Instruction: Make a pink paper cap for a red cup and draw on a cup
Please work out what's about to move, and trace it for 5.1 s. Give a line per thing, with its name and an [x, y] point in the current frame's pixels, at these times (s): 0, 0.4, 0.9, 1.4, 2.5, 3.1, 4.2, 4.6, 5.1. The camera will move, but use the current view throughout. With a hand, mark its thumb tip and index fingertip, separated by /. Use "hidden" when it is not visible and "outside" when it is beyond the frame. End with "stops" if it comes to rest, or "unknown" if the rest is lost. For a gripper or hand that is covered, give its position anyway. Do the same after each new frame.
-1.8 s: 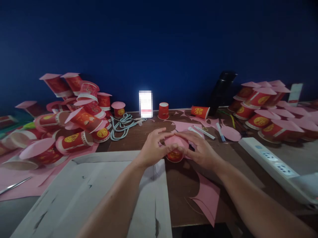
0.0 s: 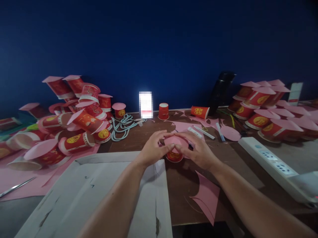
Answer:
left hand: [174, 145]/[173, 134] [175, 145]/[172, 130] [180, 151]/[177, 131] [179, 151]/[175, 132] [172, 146]/[174, 133] unknown
right hand: [177, 146]/[174, 134] [178, 147]/[175, 132] [178, 159]/[179, 130] [177, 160]/[178, 133] [182, 145]/[177, 133] [182, 145]/[177, 134] [186, 146]/[181, 128] [173, 166]/[169, 142] [173, 165]/[169, 147]

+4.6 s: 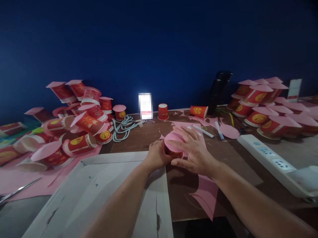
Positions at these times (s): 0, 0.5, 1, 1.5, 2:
red paper cup with gold print: [173, 153] [173, 153] [172, 153] [173, 153] [159, 138]
round pink paper cap: [174, 141] [175, 141] [174, 140] [175, 141] [158, 126]
right hand: [172, 164]/[168, 141] [172, 163]/[168, 146] [171, 164]/[166, 145] [179, 152]/[174, 136] [186, 139]/[185, 125]

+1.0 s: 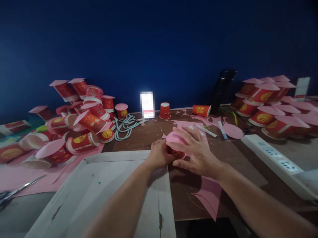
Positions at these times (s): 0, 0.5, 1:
red paper cup with gold print: [175, 152] [176, 152] [162, 137]
round pink paper cap: [177, 139] [178, 140] [161, 126]
left hand: [182, 154]/[174, 151] [182, 153]/[174, 146] [167, 136]/[154, 128]
right hand: [174, 164]/[169, 144] [182, 152]/[178, 136] [190, 138]/[189, 125]

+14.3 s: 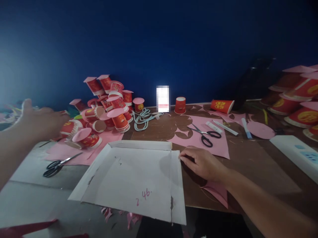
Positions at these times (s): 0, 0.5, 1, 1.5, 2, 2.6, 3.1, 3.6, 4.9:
red paper cup with gold print: [180, 105] [180, 105] [180, 105] [180, 105] [180, 105] [180, 105] [180, 105] [180, 105] [196, 114]
right hand: [183, 157]/[180, 159] [183, 157]/[179, 159] [184, 153]/[180, 154] [190, 144]/[187, 145] [187, 147]/[185, 148] [185, 147]/[182, 149] [187, 144]/[184, 145] [191, 114]/[190, 116] [196, 112]/[197, 111]

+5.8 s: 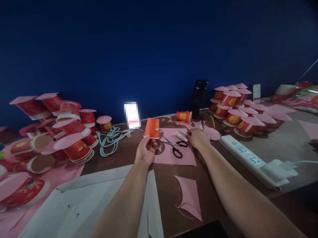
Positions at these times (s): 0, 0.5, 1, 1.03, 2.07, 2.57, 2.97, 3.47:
red paper cup with gold print: [152, 128] [150, 128] [150, 127] [151, 128] [152, 127] [153, 128] [155, 128] [175, 131]
white marker pen: [189, 132] [179, 124] [170, 126] [170, 127] [173, 141] [173, 142] [178, 134] [187, 130]
left hand: [150, 135]/[150, 137] [150, 135]/[149, 136] [149, 134]/[148, 136] [149, 134]/[148, 136] [154, 134]/[151, 133] [150, 133]/[153, 136] [160, 137]/[159, 137] [163, 136]/[171, 140]
right hand: [188, 135]/[189, 134] [181, 128]/[181, 124] [173, 132]/[171, 130] [172, 132]/[171, 131] [168, 141]/[171, 138] [168, 142]/[168, 138] [170, 134]/[172, 126] [180, 127]/[176, 127]

